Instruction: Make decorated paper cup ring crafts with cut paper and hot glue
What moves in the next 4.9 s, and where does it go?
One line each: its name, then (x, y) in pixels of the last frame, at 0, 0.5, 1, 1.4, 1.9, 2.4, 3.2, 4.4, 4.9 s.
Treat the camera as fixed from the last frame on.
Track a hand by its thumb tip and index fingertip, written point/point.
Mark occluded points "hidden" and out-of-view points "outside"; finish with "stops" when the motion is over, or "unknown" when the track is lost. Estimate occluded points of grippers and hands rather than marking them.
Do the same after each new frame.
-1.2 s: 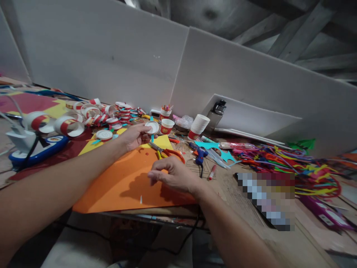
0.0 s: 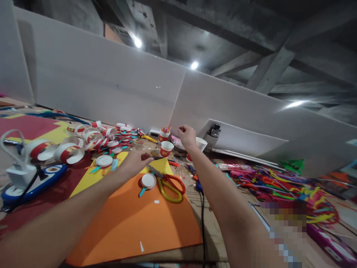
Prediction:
orange paper strip: hidden hidden hidden (169, 129) (170, 128) (147, 161) (164, 172) stops
left hand: (154, 160)/(152, 161) (151, 151)/(152, 153) (152, 151)/(152, 154) (152, 152)/(153, 154) (153, 151)/(154, 155) (154, 152)/(154, 156) (170, 176)/(168, 184) (169, 173)/(165, 180) (168, 171)/(167, 178)
right hand: (179, 130)/(177, 131) (172, 132)/(171, 131) (169, 131)/(168, 132) (172, 129)/(170, 130) (173, 127)/(171, 127) (152, 172)/(149, 172) (174, 165)/(174, 165) (171, 167)/(171, 165) (169, 167)/(170, 158)

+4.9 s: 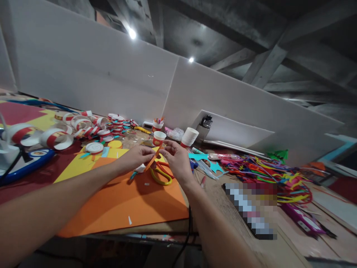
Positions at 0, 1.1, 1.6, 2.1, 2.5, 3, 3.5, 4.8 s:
orange paper strip: (155, 156) (151, 159) (154, 155) (156, 153) (159, 150) (160, 146) (154, 142) (155, 141)
left hand: (159, 155)/(158, 162) (159, 151)/(160, 161) (159, 154)/(159, 158) (160, 155)/(160, 160) (158, 154)/(157, 159) (155, 147)/(152, 151) (149, 138)/(146, 139) (148, 138)/(146, 138)
right hand: (159, 150)/(161, 143) (160, 151)/(159, 151) (158, 151)/(159, 148) (159, 150)/(158, 151) (163, 146)/(162, 148) (167, 143)/(167, 145) (161, 149)/(161, 150) (162, 148)/(161, 149)

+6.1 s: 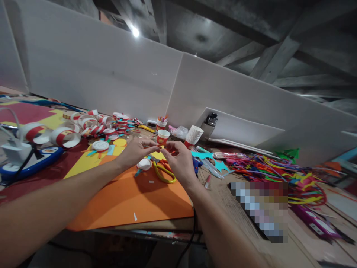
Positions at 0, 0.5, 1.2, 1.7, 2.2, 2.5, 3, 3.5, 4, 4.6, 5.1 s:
orange paper strip: (161, 147) (162, 147) (162, 147) (162, 147) (163, 147) (163, 148) (163, 149) (164, 149) (160, 144) (157, 139) (150, 139)
left hand: (160, 148)/(161, 150) (162, 151)/(163, 152) (164, 152)/(164, 156) (162, 149)/(164, 154) (163, 151)/(161, 159) (163, 150)/(161, 160) (164, 154)/(163, 160) (163, 154)/(163, 158) (157, 144)/(155, 146) (157, 145)/(158, 143) (160, 144)/(160, 143)

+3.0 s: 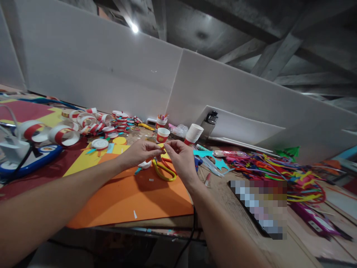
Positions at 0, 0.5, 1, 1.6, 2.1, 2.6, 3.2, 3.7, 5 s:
orange paper strip: (163, 147) (164, 147) (160, 142) (157, 137) (150, 137) stops
left hand: (164, 152)/(163, 159) (163, 152)/(163, 156) (157, 142)/(155, 144) (157, 143)/(158, 141) (159, 142)/(159, 141) (161, 141)/(159, 142) (158, 139)/(154, 143) (156, 136)/(151, 140) (145, 128)/(144, 130)

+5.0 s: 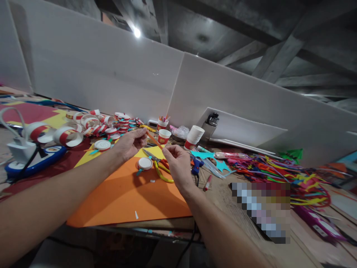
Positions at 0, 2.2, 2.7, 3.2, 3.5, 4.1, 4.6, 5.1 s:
orange paper strip: (153, 139) (147, 134) (144, 128) (145, 127) (146, 128) (146, 129) stops
yellow and red handled scissors: (162, 167) (163, 161) (171, 152) (170, 158) (170, 157) (170, 158) stops
right hand: (163, 149)/(162, 152) (168, 169)/(166, 155) (164, 156)/(161, 147) (160, 157)/(160, 159) (159, 157)/(159, 159) (159, 157)/(160, 159) (158, 157)/(162, 163) (159, 157)/(158, 162)

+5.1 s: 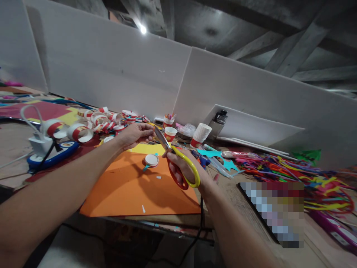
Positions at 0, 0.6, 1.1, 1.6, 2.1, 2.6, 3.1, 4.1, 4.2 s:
orange paper strip: (153, 129) (154, 130) (158, 134) (169, 143) (171, 147) (175, 146) (170, 147) (164, 141) (164, 142)
yellow and red handled scissors: (176, 158) (178, 157) (171, 162) (176, 170) stops
left hand: (155, 132)/(155, 131) (155, 131)/(154, 130) (161, 135)/(159, 132) (169, 145)/(169, 139) (171, 152)/(173, 150) (168, 151)/(166, 155) (168, 141)/(169, 155) (168, 142)/(166, 146) (168, 141)/(166, 146)
right hand: (166, 154)/(165, 159) (166, 153)/(167, 158) (174, 166)/(175, 157) (174, 145)/(171, 146) (174, 145)/(174, 150) (184, 141)/(183, 144) (178, 146)/(177, 148) (162, 156)/(162, 157) (162, 156)/(162, 157)

